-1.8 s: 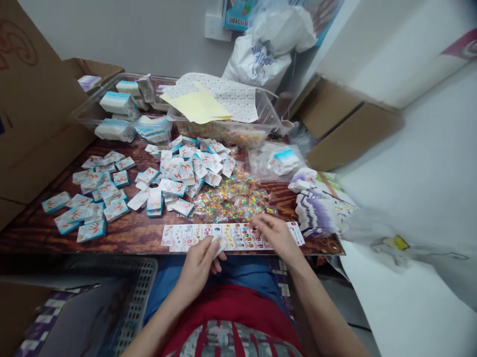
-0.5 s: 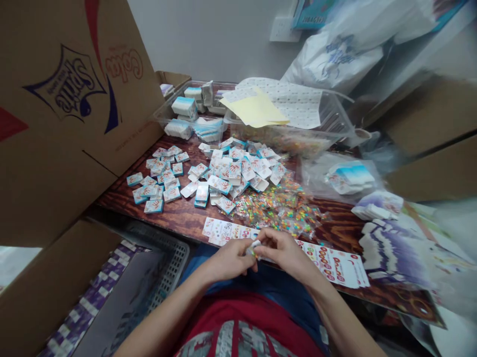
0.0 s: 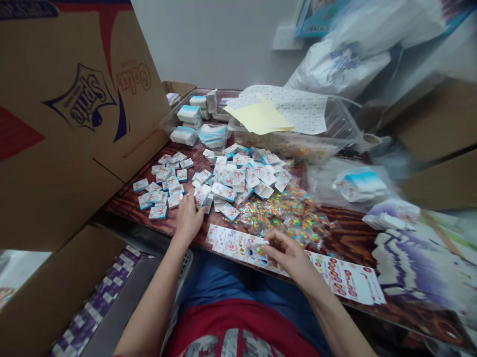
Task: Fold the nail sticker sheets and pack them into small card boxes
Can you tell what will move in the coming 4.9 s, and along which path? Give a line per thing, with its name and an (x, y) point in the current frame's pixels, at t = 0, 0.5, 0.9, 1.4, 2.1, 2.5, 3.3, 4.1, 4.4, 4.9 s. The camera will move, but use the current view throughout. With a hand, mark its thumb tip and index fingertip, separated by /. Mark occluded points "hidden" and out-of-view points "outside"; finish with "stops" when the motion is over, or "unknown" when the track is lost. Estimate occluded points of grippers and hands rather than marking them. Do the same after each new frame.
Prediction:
nail sticker sheet: (261, 246) (263, 234) (267, 236) hidden hidden hidden hidden hidden hidden hidden
small white and blue card box: (202, 196) (243, 236) (257, 240) (258, 241) (262, 234) (266, 237) (265, 259) (169, 184) (163, 170) (163, 170)
nail sticker sheet: (307, 263) (307, 263) (307, 263) (307, 263) (307, 263) (307, 263) (307, 263) (307, 263) (289, 257) (283, 245)
clear packet of colorful beads: (260, 251) (263, 239) hidden hidden hidden hidden hidden hidden hidden hidden
left hand: (206, 206)/(199, 192) (237, 245)/(246, 227) (248, 247)/(258, 229) (251, 248)/(259, 231) (263, 237)/(254, 229) (266, 246)/(265, 229) (264, 260)/(260, 237) (203, 209)/(199, 194) (262, 250)/(268, 247) (270, 255)/(258, 222)
right hand: (259, 245)/(266, 247) (262, 230)/(271, 237) (264, 234)/(272, 237) (269, 237)/(273, 245) (274, 222)/(271, 222) (274, 231)/(272, 231) (270, 243)/(275, 250) (295, 254)/(293, 248) (299, 256)/(307, 257) (305, 259)/(309, 266)

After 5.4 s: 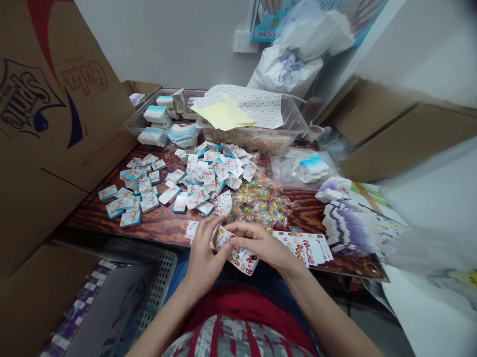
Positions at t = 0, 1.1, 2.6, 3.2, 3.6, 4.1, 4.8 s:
nail sticker sheet: (233, 248) (239, 217) (232, 246) (219, 235) (234, 282) (210, 248) (222, 245)
left hand: (230, 241)/(226, 219) (216, 200)/(214, 192) (242, 236)/(243, 246) (225, 225)/(239, 229) (233, 259)/(241, 250) (214, 243)/(223, 236) (218, 232)/(222, 238)
right hand: (229, 242)/(223, 238) (228, 208)/(229, 209) (237, 232)/(239, 239) (236, 224)/(234, 225) (236, 243)/(232, 242) (227, 244)/(228, 224) (232, 242)/(238, 244)

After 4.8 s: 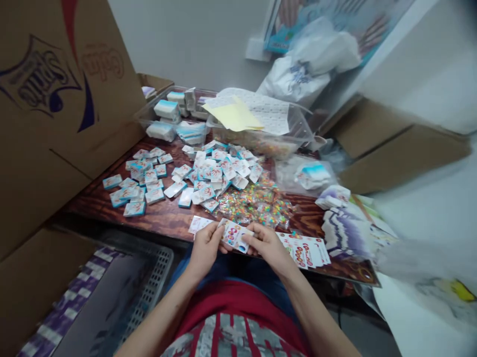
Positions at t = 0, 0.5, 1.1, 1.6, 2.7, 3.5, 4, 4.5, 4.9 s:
nail sticker sheet: (236, 236) (248, 238) (241, 220) (239, 219) (238, 217) (238, 219) (233, 217) (236, 224) hidden
small white and blue card box: hidden (206, 191) (206, 191) (206, 191) (203, 188) (221, 222) (225, 220) (226, 225) (227, 216)
clear packet of colorful beads: hidden hidden (272, 197) (275, 195) (240, 220) (239, 223) (238, 225) (237, 227) hidden
left hand: (227, 227)/(228, 233) (254, 236)/(250, 243) (248, 218)/(241, 226) (246, 217)/(240, 224) (207, 198)/(205, 183) (215, 230)/(222, 214) (220, 229)/(227, 212) (218, 234)/(227, 217) (228, 221)/(222, 216)
right hand: (239, 237)/(244, 240) (252, 228)/(255, 232) (276, 197)/(276, 200) (277, 195)/(279, 201) (241, 215)/(245, 219) (240, 216)/(244, 220) (233, 216)/(237, 219) (236, 223)/(239, 229) (234, 207)/(230, 208)

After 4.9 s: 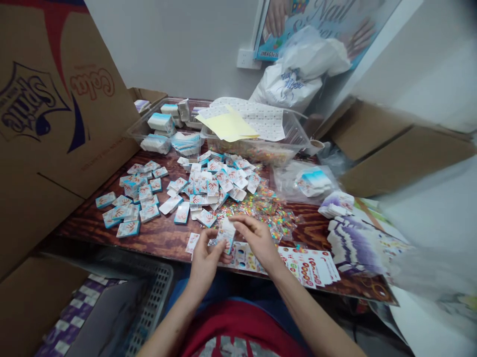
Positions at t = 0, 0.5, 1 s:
small white and blue card box: (225, 235) (230, 250) (229, 250)
left hand: (227, 240)/(220, 234) (228, 248)/(229, 236) (227, 251)/(223, 236)
right hand: (232, 226)/(229, 227) (233, 235)/(234, 236) (230, 235)/(234, 237)

